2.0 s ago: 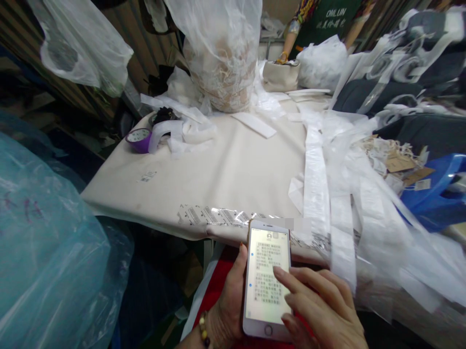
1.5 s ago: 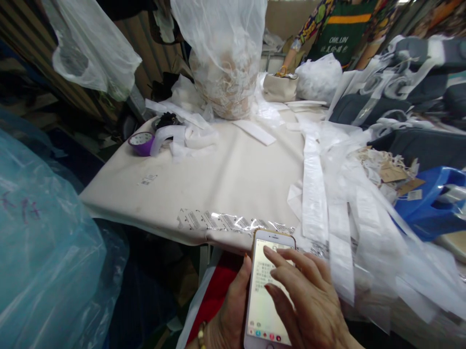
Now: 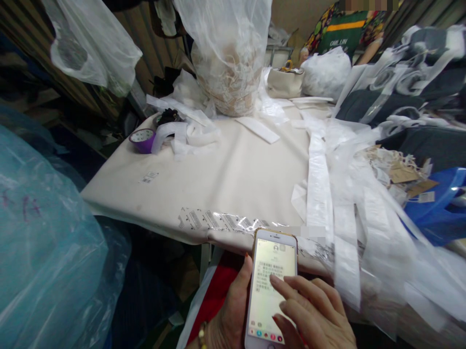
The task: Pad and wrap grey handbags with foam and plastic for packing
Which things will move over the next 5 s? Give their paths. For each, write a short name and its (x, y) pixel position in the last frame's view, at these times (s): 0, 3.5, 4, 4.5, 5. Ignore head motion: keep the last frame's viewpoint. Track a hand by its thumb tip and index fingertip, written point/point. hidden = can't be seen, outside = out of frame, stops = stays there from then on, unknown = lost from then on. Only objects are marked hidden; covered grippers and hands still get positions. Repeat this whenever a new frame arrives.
white smartphone: (272, 293) (261, 281) (263, 291) stops
left hand: (250, 253)/(300, 270) (235, 245)/(289, 271) (243, 255)/(283, 264) (243, 253)/(285, 263) (244, 254)/(291, 269)

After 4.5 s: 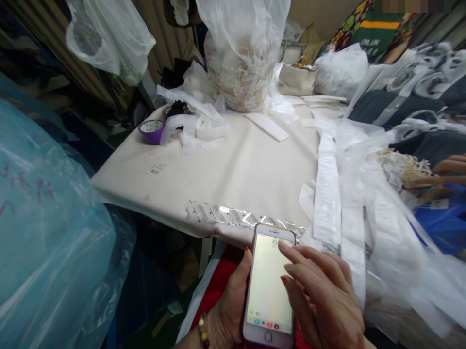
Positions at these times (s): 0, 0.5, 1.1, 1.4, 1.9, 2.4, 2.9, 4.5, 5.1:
white smartphone: (271, 285) (273, 286) (272, 284) (262, 264) (261, 267) (260, 274) (260, 275) (239, 255) (237, 265)
left hand: (251, 248)/(293, 261) (252, 248)/(298, 266) (252, 245)/(296, 261) (237, 233)/(291, 258) (235, 237)/(286, 258) (237, 237)/(280, 247) (239, 240)/(287, 249) (219, 232)/(257, 233) (218, 236)/(251, 238)
right hand: (289, 277)/(283, 273) (291, 288)/(284, 285) (303, 294)/(295, 288) (296, 308)/(307, 278) (270, 306)/(277, 268) (288, 273)/(286, 243) (287, 273)/(283, 247) unknown

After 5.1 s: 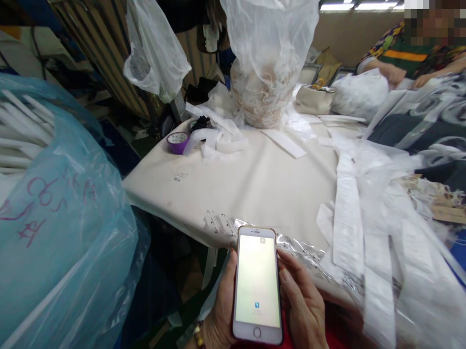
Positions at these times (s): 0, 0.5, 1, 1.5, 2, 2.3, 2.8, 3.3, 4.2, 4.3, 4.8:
white smartphone: (257, 284) (260, 284) (262, 285) (267, 292) (265, 291) (266, 291) (265, 292) (266, 293) (271, 300) stops
left hand: (238, 251)/(272, 257) (241, 252)/(277, 260) (240, 250)/(277, 260) (246, 259)/(280, 264) (246, 256)/(287, 280) (247, 256)/(283, 275) (244, 256)/(291, 286) (245, 256)/(292, 286) (253, 259)/(293, 276) (253, 261)/(294, 283) (254, 262)/(290, 270)
right hand: (283, 272)/(278, 255) (286, 282)/(284, 260) (292, 303)/(288, 279) (282, 284)/(278, 279) (280, 326)/(279, 323) (277, 318)/(274, 315) (291, 339)/(284, 333) unknown

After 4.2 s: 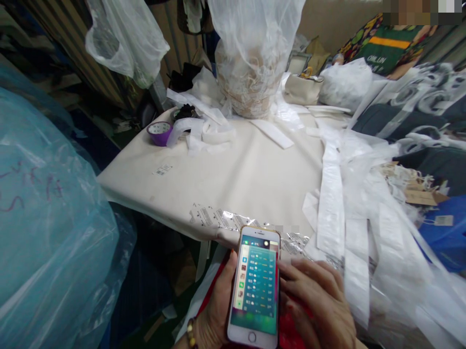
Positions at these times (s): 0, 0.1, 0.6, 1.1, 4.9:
white smartphone: (256, 287) (256, 286) (257, 288) hidden (171, 109)
right hand: (287, 300)/(278, 288) (279, 319)/(274, 308) (278, 292)/(272, 284) (281, 299)/(276, 291) unknown

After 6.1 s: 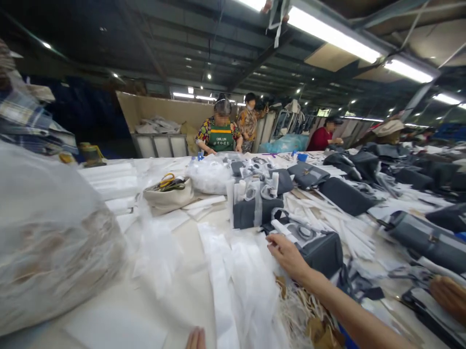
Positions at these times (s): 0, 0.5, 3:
grey handbag with wrapped handles: (311, 248) (308, 257) hidden
right hand: (273, 244)/(267, 243) (334, 221)/(330, 227) unknown

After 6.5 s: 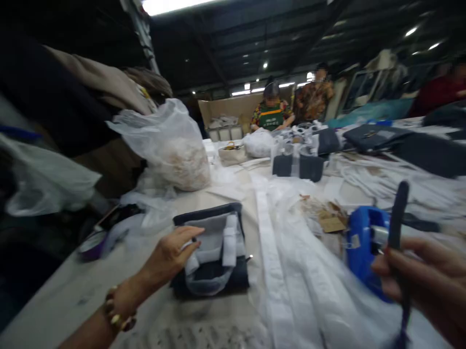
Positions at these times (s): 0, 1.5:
grey handbag with wrapped handles: (210, 252) (191, 263)
left hand: (193, 245)/(197, 236) (180, 295)/(195, 282)

